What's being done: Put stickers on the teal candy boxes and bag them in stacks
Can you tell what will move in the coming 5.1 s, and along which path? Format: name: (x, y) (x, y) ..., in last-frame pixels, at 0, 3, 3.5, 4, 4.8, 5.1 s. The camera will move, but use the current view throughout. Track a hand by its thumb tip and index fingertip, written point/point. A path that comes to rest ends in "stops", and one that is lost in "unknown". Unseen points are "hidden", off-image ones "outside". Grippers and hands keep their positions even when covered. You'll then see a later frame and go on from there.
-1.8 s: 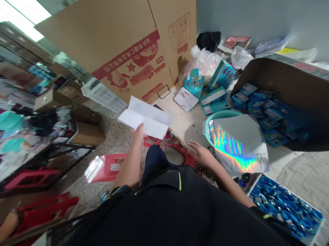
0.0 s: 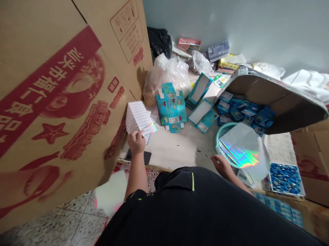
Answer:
folded sticker sheet with printed back: (140, 119) (165, 131) (159, 133) (166, 136) stops
stack of holographic sheets: (244, 147) (244, 147) (242, 146) (249, 149) (172, 102) (139, 111)
left hand: (143, 135)/(144, 132) (181, 133)/(183, 129) (157, 141)/(161, 135) (191, 148)/(195, 146) (166, 127)/(159, 111) (154, 129)/(153, 116)
right hand: (211, 158)/(209, 159) (251, 170)/(249, 167) (258, 160)/(262, 164) (259, 165)/(259, 164) (239, 170)/(237, 159) (229, 163)/(226, 154)

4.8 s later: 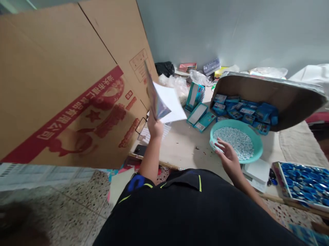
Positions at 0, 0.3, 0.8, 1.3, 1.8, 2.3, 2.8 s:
stack of holographic sheets: (162, 100) (143, 110) (157, 132) (157, 130) (139, 118) (150, 126) (154, 128)
left hand: (157, 117)/(152, 106) (153, 122)/(152, 114) (167, 135)/(164, 132) (167, 132)/(165, 131) (136, 122)/(133, 117) (161, 124)/(160, 119) (175, 127)/(171, 118)
right hand: (216, 150)/(217, 143) (213, 149)/(213, 143) (208, 150)/(206, 145) (208, 151)/(205, 148) (209, 152)/(205, 150) (210, 154)/(207, 153) (219, 153)/(219, 148)

